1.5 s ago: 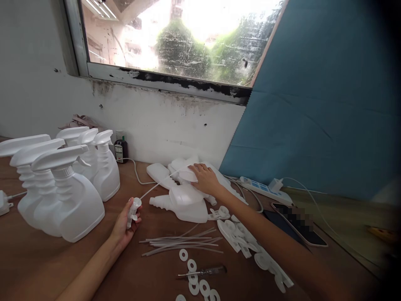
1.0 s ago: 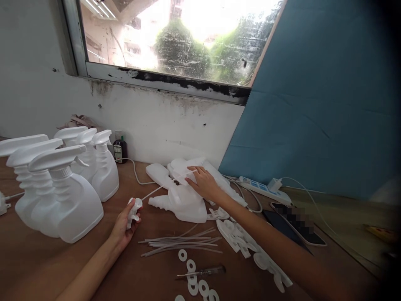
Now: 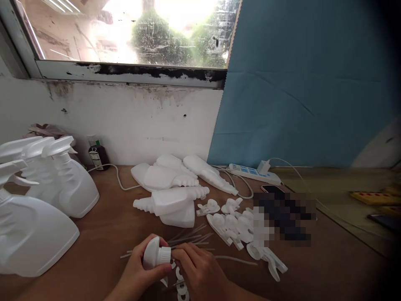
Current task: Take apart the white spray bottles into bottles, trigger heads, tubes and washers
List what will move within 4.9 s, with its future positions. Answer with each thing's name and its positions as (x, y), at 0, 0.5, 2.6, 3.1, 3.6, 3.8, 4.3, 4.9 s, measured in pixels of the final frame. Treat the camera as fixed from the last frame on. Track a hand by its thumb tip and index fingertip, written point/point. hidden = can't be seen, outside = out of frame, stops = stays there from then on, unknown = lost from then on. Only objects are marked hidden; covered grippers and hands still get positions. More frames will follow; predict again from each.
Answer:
white trigger head: (155, 254) (158, 276) hidden hidden hidden outside (153, 277) (155, 262)
thin translucent tube: (219, 257) (218, 254) hidden hidden (131, 254) (129, 254) hidden hidden
clear-handled screwdriver: (192, 280) (192, 280) (192, 280) (192, 280) (192, 280) (192, 280) (194, 278) (196, 271)
white ring washer: hidden hidden hidden hidden hidden hidden (154, 273) (158, 259)
left hand: (172, 264)/(164, 253) (174, 298)/(170, 271) unknown
right hand: (181, 260)/(174, 263) (174, 282)/(179, 287) outside outside (146, 249)/(136, 252) (144, 250)/(136, 242) (210, 280)/(205, 272) (215, 279)/(206, 268)

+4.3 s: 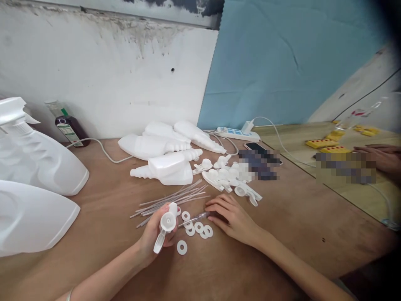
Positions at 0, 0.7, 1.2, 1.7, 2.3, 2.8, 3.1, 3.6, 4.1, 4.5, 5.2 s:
white trigger head: (167, 224) (167, 214) (171, 218) (174, 217) (172, 215) (176, 222) (176, 221) (177, 220) (170, 211) stops
clear-handled screwdriver: (199, 217) (210, 212) (197, 221) (196, 236) (202, 191) (203, 184) (212, 207) (209, 185) (198, 181) (197, 180) (195, 185)
white ring washer: (168, 222) (169, 211) (173, 216) (176, 215) (174, 212) (178, 219) (179, 219) (180, 218) (172, 207) (170, 202) (175, 202)
left hand: (170, 205)/(177, 213) (166, 196)/(171, 215) (168, 199)/(171, 212) (170, 201)/(174, 213) (170, 199)/(173, 213) (175, 202)/(178, 214) (177, 207)/(178, 216) (179, 202)/(180, 211) (172, 197)/(172, 215) (168, 195)/(171, 215) (169, 195)/(173, 210)
right hand: (213, 216)/(208, 212) (225, 212)/(221, 206) (199, 225)/(188, 224) (193, 228)/(188, 233) (197, 195)/(205, 190) (201, 189)/(207, 184) (207, 207)/(208, 210) (201, 194)/(206, 187) (193, 180)/(198, 178) (196, 174)/(199, 177) (196, 180)/(199, 183)

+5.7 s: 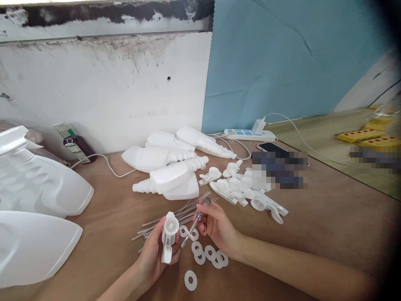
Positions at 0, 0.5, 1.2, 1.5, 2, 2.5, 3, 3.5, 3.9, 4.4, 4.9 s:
white trigger head: (170, 231) (171, 233) (174, 236) (174, 236) (178, 245) (178, 245) (179, 252) (214, 232) (254, 219) (251, 215) (249, 232)
clear-handled screwdriver: (197, 219) (203, 221) (194, 226) (196, 248) stops
white ring washer: (188, 247) (205, 272) stops
left hand: (168, 217)/(174, 232) (170, 218)/(175, 234) (173, 220)/(179, 239) (174, 219)/(179, 238) (176, 226)/(181, 222) (179, 227)/(184, 222) (182, 232)/(186, 226) (173, 226)/(190, 230) (181, 234)/(191, 240) (181, 236)/(190, 244) (181, 238)/(189, 244)
right hand: (197, 205)/(202, 207) (193, 207)/(199, 207) (190, 213)/(193, 207) (191, 211)/(195, 213) (192, 250)/(174, 246) (195, 250)/(181, 250) (192, 254)/(174, 238) (224, 242)/(221, 228) (256, 225)/(255, 211) (254, 217)/(256, 205) (252, 229)/(248, 219)

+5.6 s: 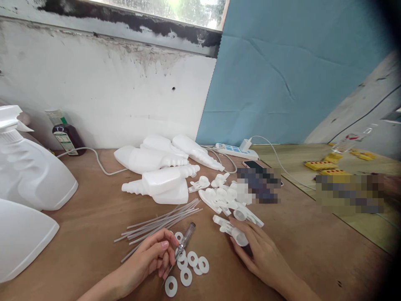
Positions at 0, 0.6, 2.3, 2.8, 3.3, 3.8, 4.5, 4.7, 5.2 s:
white trigger head: (232, 232) (235, 220) (239, 221) stops
white plastic bottle: (23, 235) (23, 235) hidden (172, 240) (171, 211) (174, 215) (172, 223) (170, 228) (162, 253)
white trigger head: hidden hidden hidden (104, 188) (109, 213) stops
right hand: (238, 239)/(231, 222) (243, 226)/(244, 212) (195, 245)/(185, 240) (212, 215)/(191, 202) (209, 208)/(192, 196) (201, 218)/(194, 198) (196, 237)/(193, 205) (197, 244)/(196, 207) (194, 268)/(188, 244)

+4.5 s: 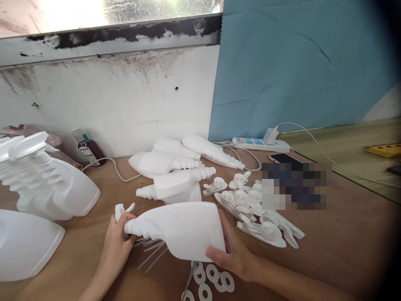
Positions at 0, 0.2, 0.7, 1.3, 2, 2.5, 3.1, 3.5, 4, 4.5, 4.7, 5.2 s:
white plastic bottle: (186, 230) (185, 235) (178, 262) (178, 250) (176, 247) (178, 243) (181, 244) (181, 247) (178, 243) stops
white trigger head: (122, 217) (123, 217) (125, 217) (114, 215) (107, 217) (109, 216) (119, 216) (117, 218) (119, 217) stops
left hand: (134, 230)/(135, 224) (133, 231)/(134, 225) (133, 230)/(132, 228) (132, 224)/(127, 223) (130, 224)/(122, 222) (129, 223)/(124, 222) (130, 233)/(129, 225) (124, 232)/(124, 220) (126, 232)/(126, 221) stops
right hand: (208, 251)/(204, 213) (209, 259)/(206, 216) (209, 286)/(198, 259) (217, 272)/(199, 261) (211, 289)/(205, 272) (217, 253)/(208, 244) (221, 269)/(215, 278) (223, 283)/(216, 291) (216, 259)/(207, 261) (216, 262)/(203, 259) (216, 263)/(202, 258) (213, 262)/(201, 254)

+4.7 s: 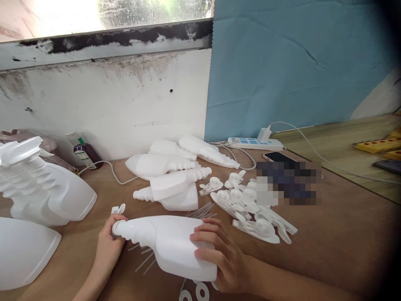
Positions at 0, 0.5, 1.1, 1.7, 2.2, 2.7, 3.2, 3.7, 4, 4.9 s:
right hand: (212, 262)/(198, 256) (209, 260)/(196, 253) stops

